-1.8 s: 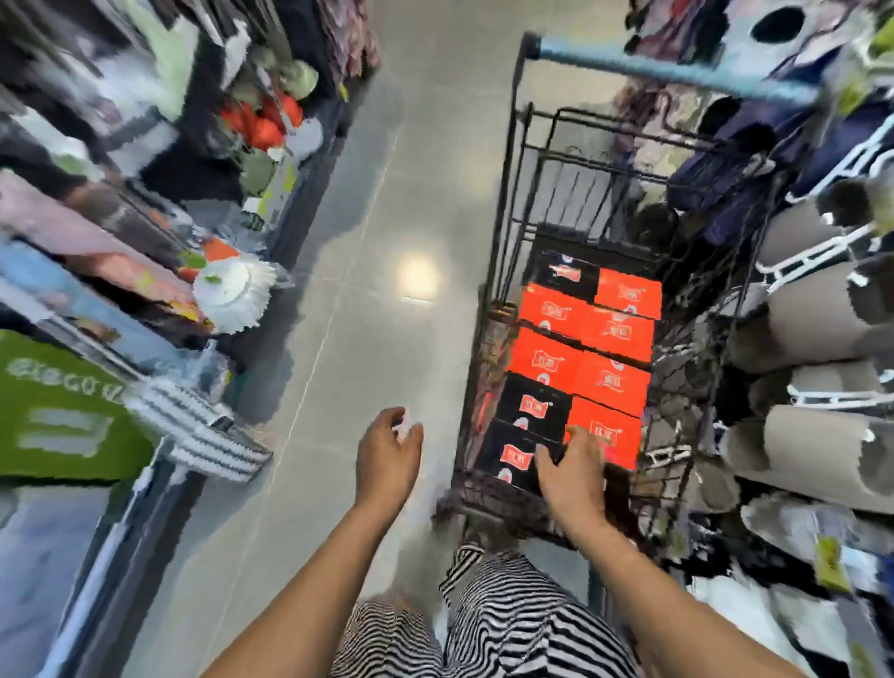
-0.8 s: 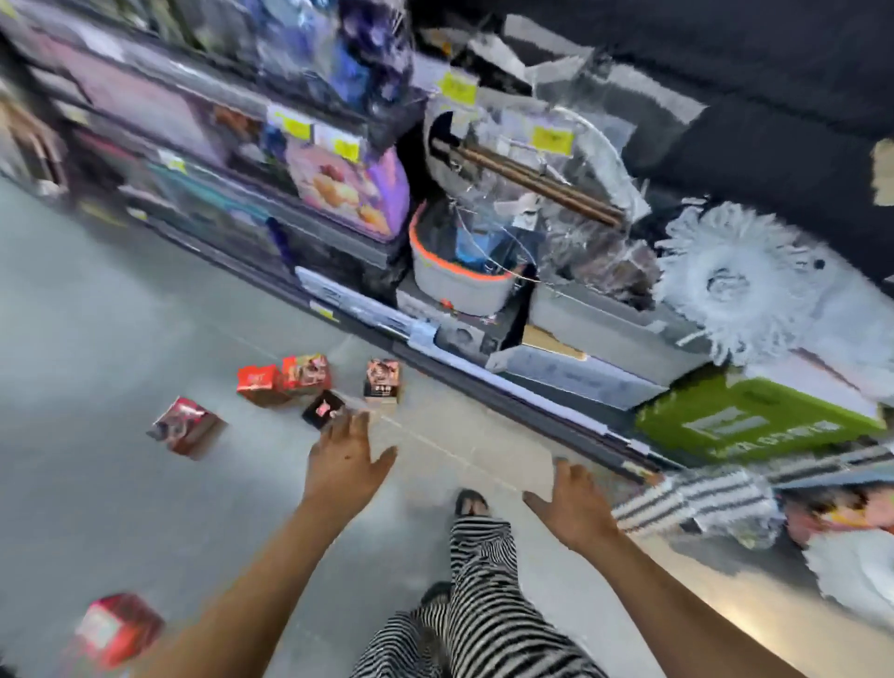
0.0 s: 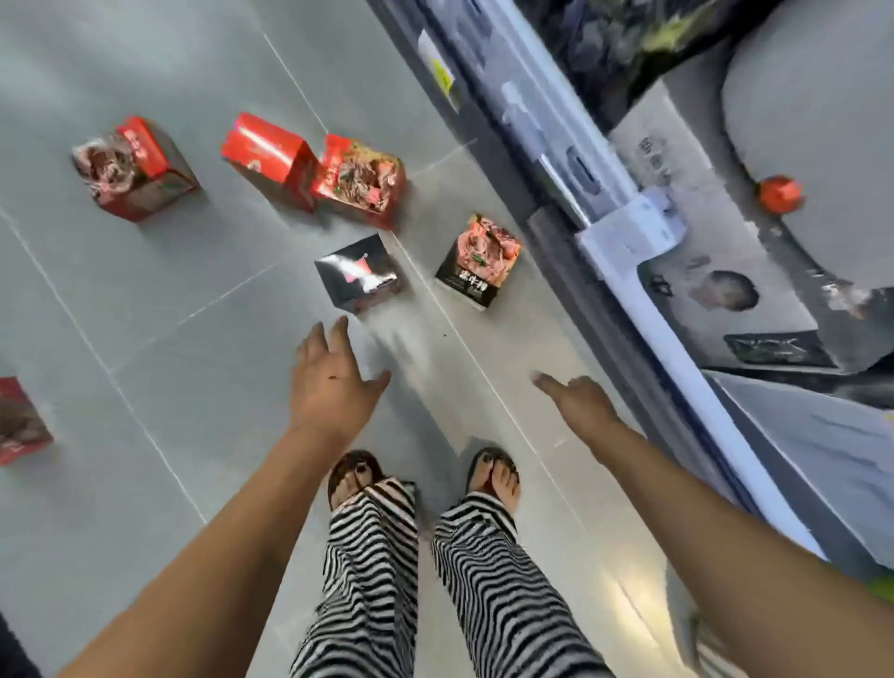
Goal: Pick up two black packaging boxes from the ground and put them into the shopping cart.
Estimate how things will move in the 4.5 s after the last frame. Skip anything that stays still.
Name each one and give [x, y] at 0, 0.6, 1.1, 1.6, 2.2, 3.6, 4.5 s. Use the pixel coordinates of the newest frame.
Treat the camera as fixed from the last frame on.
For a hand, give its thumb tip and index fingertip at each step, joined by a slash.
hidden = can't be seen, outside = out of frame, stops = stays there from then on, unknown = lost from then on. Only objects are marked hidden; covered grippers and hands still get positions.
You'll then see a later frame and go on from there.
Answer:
black packaging box: [359, 274] [365, 274] [365, 274] [368, 270] [348, 327] hidden hidden
black packaging box: [479, 260] [473, 263] [449, 269] [447, 263] [451, 345] hidden hidden
left hand: [385, 366]/[337, 313] [402, 285]/[369, 213] [401, 283]/[369, 226] [396, 294]/[369, 235] [374, 362]/[333, 290] unknown
right hand: [528, 370]/[568, 381] [469, 248]/[482, 265] [441, 259]/[458, 259] [436, 259]/[466, 230] [436, 350]/[491, 301] unknown

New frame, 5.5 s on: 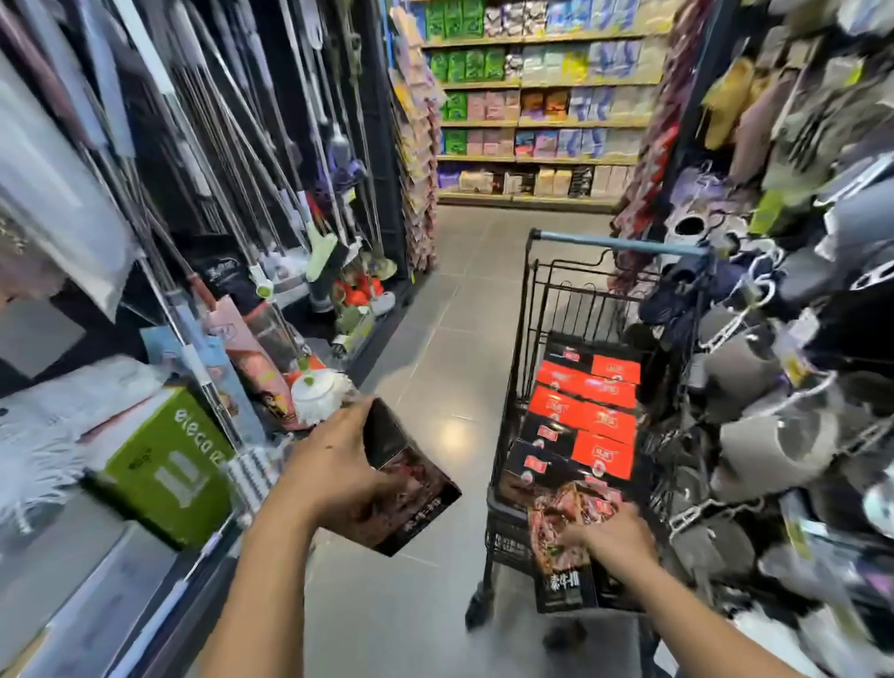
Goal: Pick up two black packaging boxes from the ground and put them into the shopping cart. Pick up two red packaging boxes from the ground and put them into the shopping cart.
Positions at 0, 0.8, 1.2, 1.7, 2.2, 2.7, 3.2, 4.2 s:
black packaging box: [391, 482] [437, 345] [466, 310] [553, 294] [581, 310] [580, 316] [577, 302] hidden
black packaging box: [580, 548] [572, 500] [575, 448] [631, 360] [626, 329] [626, 333] [624, 334] hidden
left hand: [415, 479]/[387, 412] [458, 359]/[466, 309] [484, 324]/[497, 286] [569, 313]/[568, 278] [593, 335]/[595, 304] [594, 339]/[600, 308] [559, 323]/[543, 286] outside
right hand: [558, 538]/[617, 515] [548, 485]/[608, 508] [567, 443]/[631, 445] [621, 382]/[665, 362] [617, 343]/[644, 326] [622, 351]/[645, 325] [605, 385]/[629, 384] outside/[86, 611]

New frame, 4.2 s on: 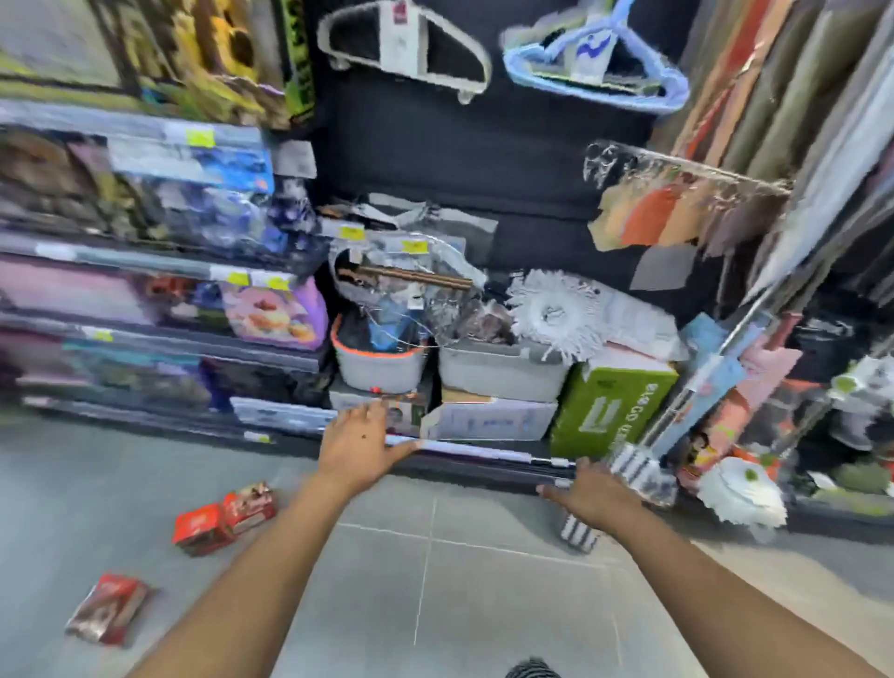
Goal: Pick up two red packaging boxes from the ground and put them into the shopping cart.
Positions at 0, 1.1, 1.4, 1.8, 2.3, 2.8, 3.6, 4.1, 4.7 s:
red packaging box: [249, 507] [249, 507] [249, 507] [250, 503] [260, 502] [258, 515] [248, 515] [257, 511] [273, 529]
left hand: [425, 439]/[386, 409] [178, 522]/[155, 511] [194, 556]/[180, 527] [212, 535]/[204, 499] [215, 523]/[199, 512] [220, 522]/[200, 511] [222, 520]/[199, 509] [218, 528]/[198, 520] [206, 535]/[177, 526]
right hand: [535, 481]/[575, 467] [263, 444]/[281, 431] [251, 486]/[262, 468] [247, 512]/[248, 488] [258, 508]/[259, 493] [256, 516]/[246, 487] [238, 519]/[250, 504] [250, 516]/[250, 508] [260, 535]/[282, 501]

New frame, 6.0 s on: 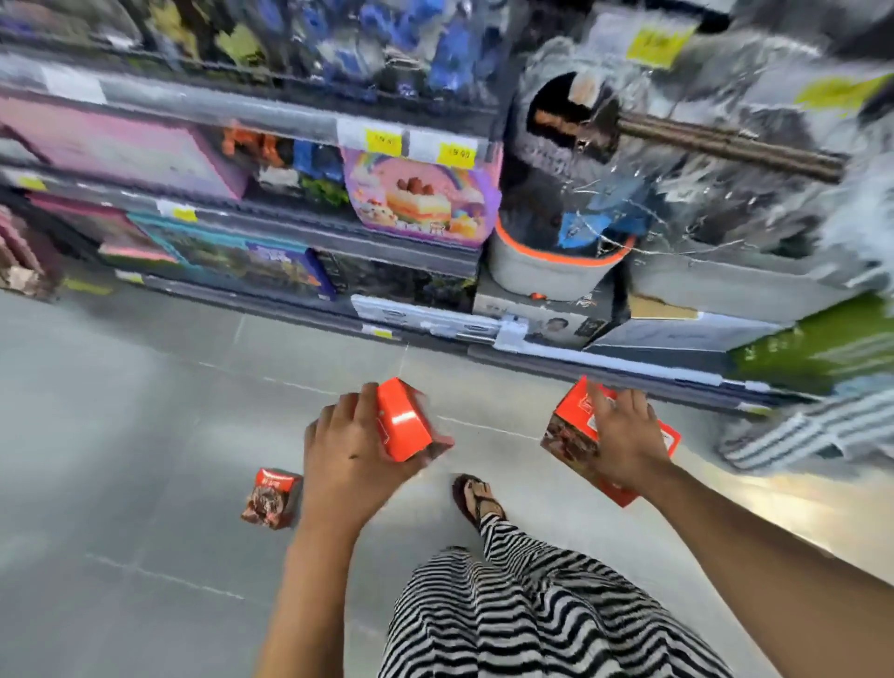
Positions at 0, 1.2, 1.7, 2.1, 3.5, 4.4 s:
red packaging box: [401, 422] outside hidden hidden outside hidden
red packaging box: [608, 440] outside hidden hidden hidden hidden
left hand: [450, 451]/[380, 399] outside unknown
right hand: [569, 450]/[593, 373] outside unknown

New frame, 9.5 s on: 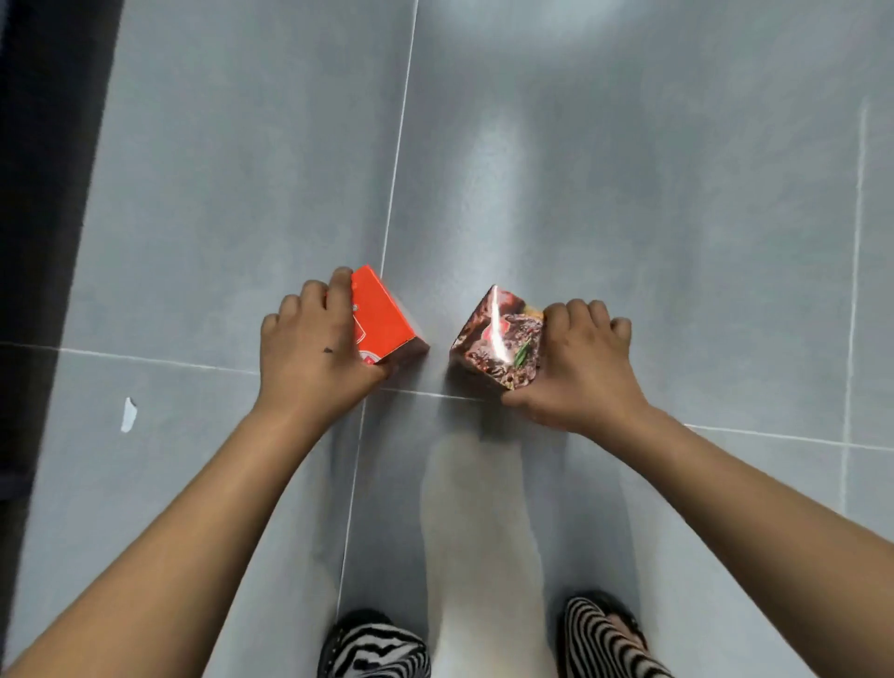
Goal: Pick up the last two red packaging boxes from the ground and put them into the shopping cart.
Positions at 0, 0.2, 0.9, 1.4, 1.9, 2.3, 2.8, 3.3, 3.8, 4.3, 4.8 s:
red packaging box: [370, 322] [353, 350] hidden hidden hidden hidden hidden hidden hidden hidden hidden
red packaging box: [520, 347] [553, 380] hidden hidden hidden hidden hidden hidden hidden hidden hidden
left hand: [404, 351]/[342, 276] [398, 376]/[311, 309] unknown
right hand: [503, 389]/[544, 331] [528, 414]/[589, 353] unknown

